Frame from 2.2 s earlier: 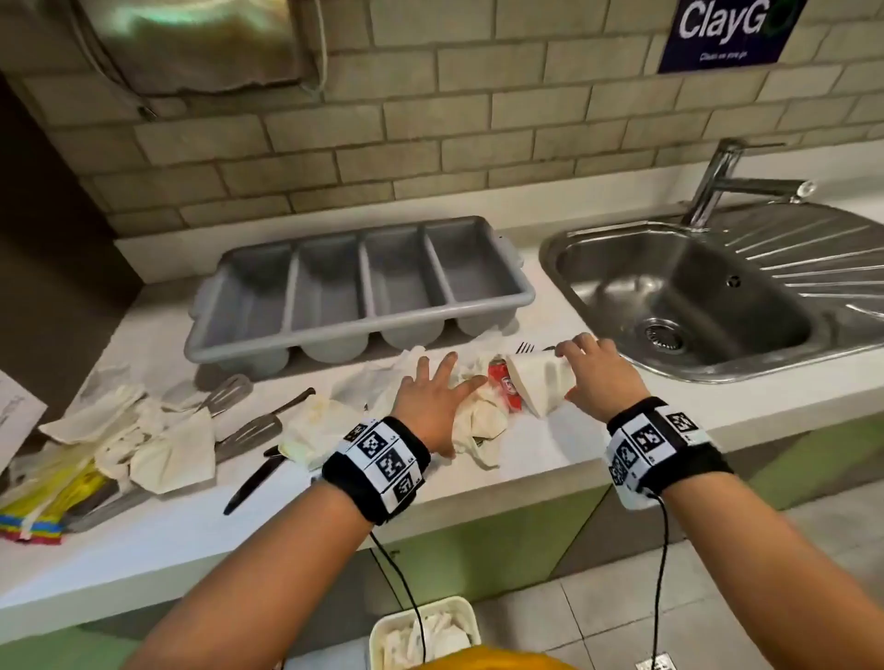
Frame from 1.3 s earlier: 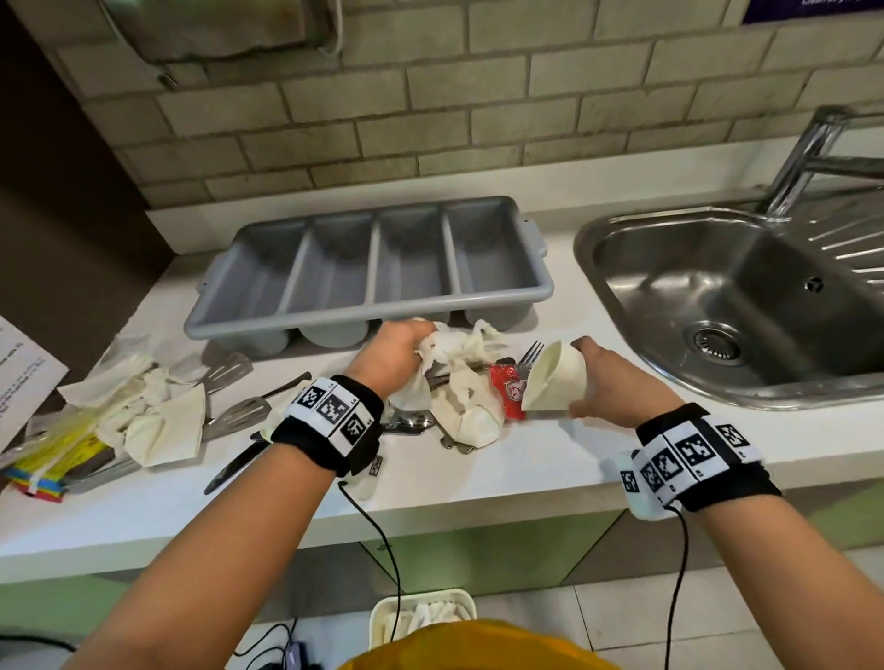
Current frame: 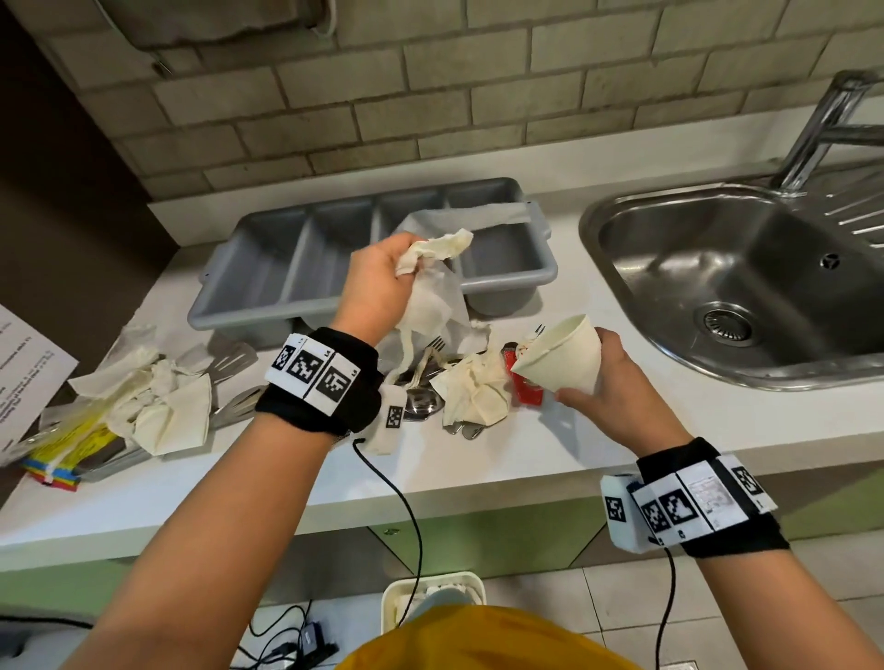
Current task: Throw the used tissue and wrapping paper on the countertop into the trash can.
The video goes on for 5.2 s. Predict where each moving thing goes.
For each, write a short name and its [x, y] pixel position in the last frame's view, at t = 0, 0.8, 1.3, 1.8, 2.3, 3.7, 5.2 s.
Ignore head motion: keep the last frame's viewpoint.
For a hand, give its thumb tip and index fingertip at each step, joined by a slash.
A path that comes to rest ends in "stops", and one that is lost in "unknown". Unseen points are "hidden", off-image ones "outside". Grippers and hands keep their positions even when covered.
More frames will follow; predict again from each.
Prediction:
white tissue and wrapping paper bunch: [435, 283] [279, 447] [397, 587] [455, 605] [445, 603] hidden hidden
flattened white paper cup: [561, 356] [494, 499] [503, 630] [471, 623] [457, 606] outside hidden
crumpled tissue with clear plastic: hidden hidden [387, 383] [387, 383] [387, 383] [387, 383] [475, 342]
crushed white paper cup: [474, 388] [474, 388] [474, 388] [474, 388] [474, 388] [474, 388] [509, 384]
left hand: [417, 258]/[433, 254] [272, 419]/[240, 414] [377, 590]/[397, 570] [430, 621]/[445, 602] [434, 604]/[445, 596] [397, 504]/[414, 481] [491, 414]/[488, 354]
right hand: [560, 393]/[586, 331] [483, 511]/[564, 453] [482, 663]/[527, 619] [459, 634]/[473, 606] [457, 618]/[459, 604] [462, 567]/[457, 537] [559, 385]/[548, 383]

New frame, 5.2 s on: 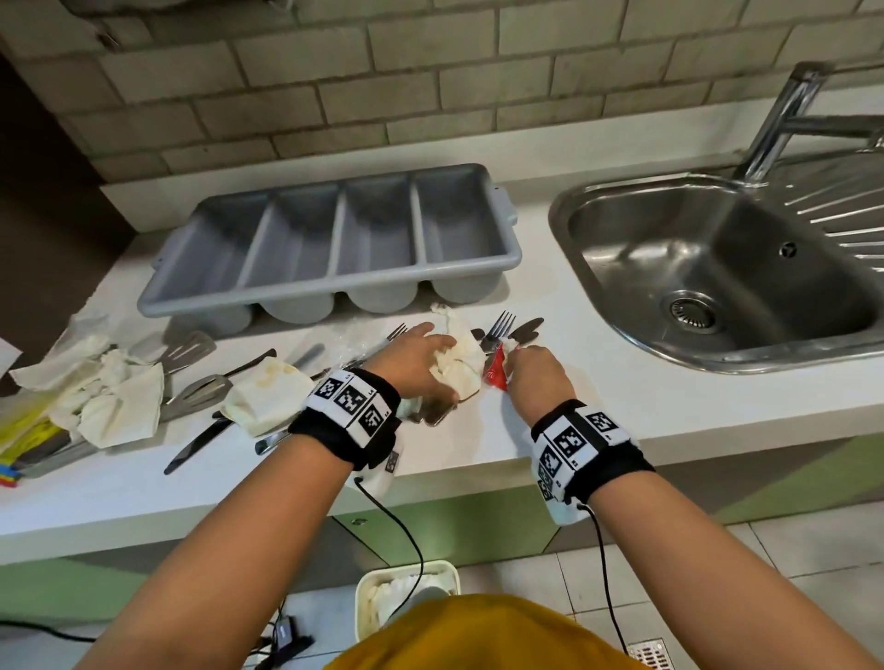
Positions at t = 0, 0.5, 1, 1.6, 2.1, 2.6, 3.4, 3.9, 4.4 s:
red wrapper with tissue scrap: [497, 366] [499, 367] [501, 368] [503, 369] [503, 370] [502, 369] [497, 345] [407, 406] [389, 601]
crumpled tissue with clear plastic: [439, 329] [426, 340] [384, 323] [380, 334] [367, 337] [369, 336] [330, 293] [328, 376] [352, 585]
crushed white paper cup: [460, 366] [417, 347] stops
left hand: [452, 401]/[452, 340] [400, 359]/[419, 357] [352, 320]/[378, 314] [377, 360]/[373, 345] [337, 355]/[357, 311] [370, 341]/[332, 303] [314, 298]/[306, 293] [307, 392]/[331, 386] [331, 590]/[336, 577]
right hand: [522, 371]/[512, 369] [522, 374]/[511, 370] [528, 376]/[515, 368] [530, 380]/[517, 369] [528, 380]/[518, 372] [526, 380]/[516, 372] [518, 361]/[506, 352] [413, 451]/[405, 435] [405, 623]/[396, 607]

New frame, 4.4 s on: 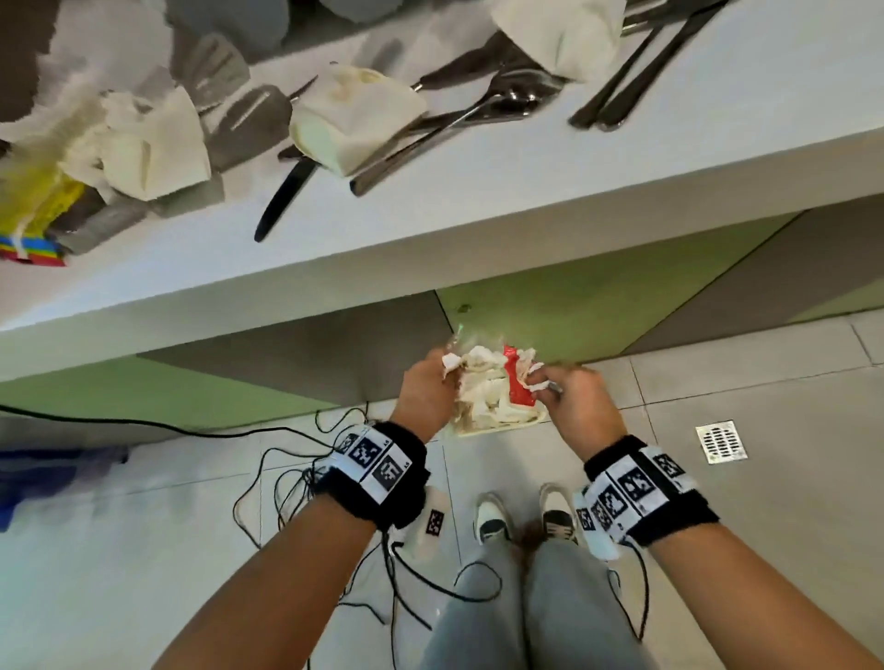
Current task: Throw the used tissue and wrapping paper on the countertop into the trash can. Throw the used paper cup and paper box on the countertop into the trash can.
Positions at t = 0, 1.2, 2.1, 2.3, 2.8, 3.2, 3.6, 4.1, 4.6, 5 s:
red wrapper with tissue scrap: [521, 376] [523, 399] stops
crumpled tissue with clear plastic: [474, 365] [487, 404] [487, 404] [487, 404] hidden hidden hidden hidden hidden hidden
stained flattened paper cup: [354, 117] [354, 117] [354, 117] [354, 117] [370, 91] [359, 65] outside [430, 376] [469, 400] [487, 387]
crushed white paper cup: [564, 30] [564, 30] [564, 30] [564, 30] [544, 21] [549, 17] outside [516, 334] [517, 417] [496, 395]
left hand: [457, 368]/[455, 358] [491, 399]/[490, 389] [331, 182]/[343, 152] [317, 108]/[308, 77] [366, 115]/[322, 69] [372, 111]/[338, 57] [274, 41]/outside [410, 400]/[425, 378] [462, 426]/[473, 400] [482, 411]/[493, 391]
right hand: [542, 394]/[527, 382] [536, 422]/[527, 409] [530, 223]/[527, 189] [547, 127]/[542, 112] [553, 7]/outside [578, 20]/outside outside [509, 397]/[524, 364] [543, 429]/[519, 410] [524, 398]/[502, 390]

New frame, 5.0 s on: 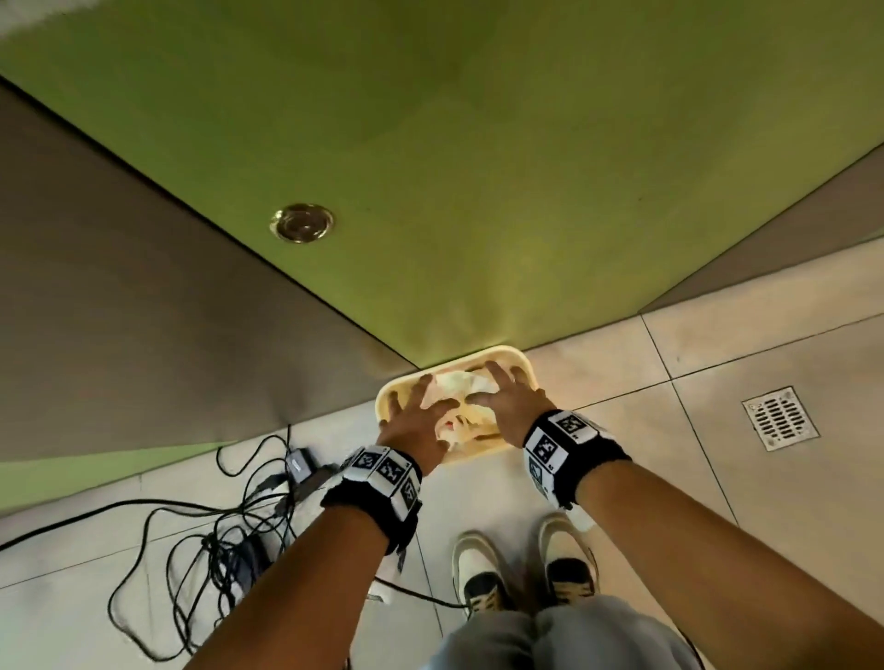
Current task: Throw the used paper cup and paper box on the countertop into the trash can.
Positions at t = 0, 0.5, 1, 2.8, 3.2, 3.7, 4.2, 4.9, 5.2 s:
flattened white paper container: hidden hidden hidden hidden hidden hidden [315, 529] [420, 408] [409, 435]
left hand: [441, 439]/[456, 401] [453, 424]/[466, 396] unknown
right hand: [508, 408]/[471, 397] [520, 447]/[488, 417] unknown

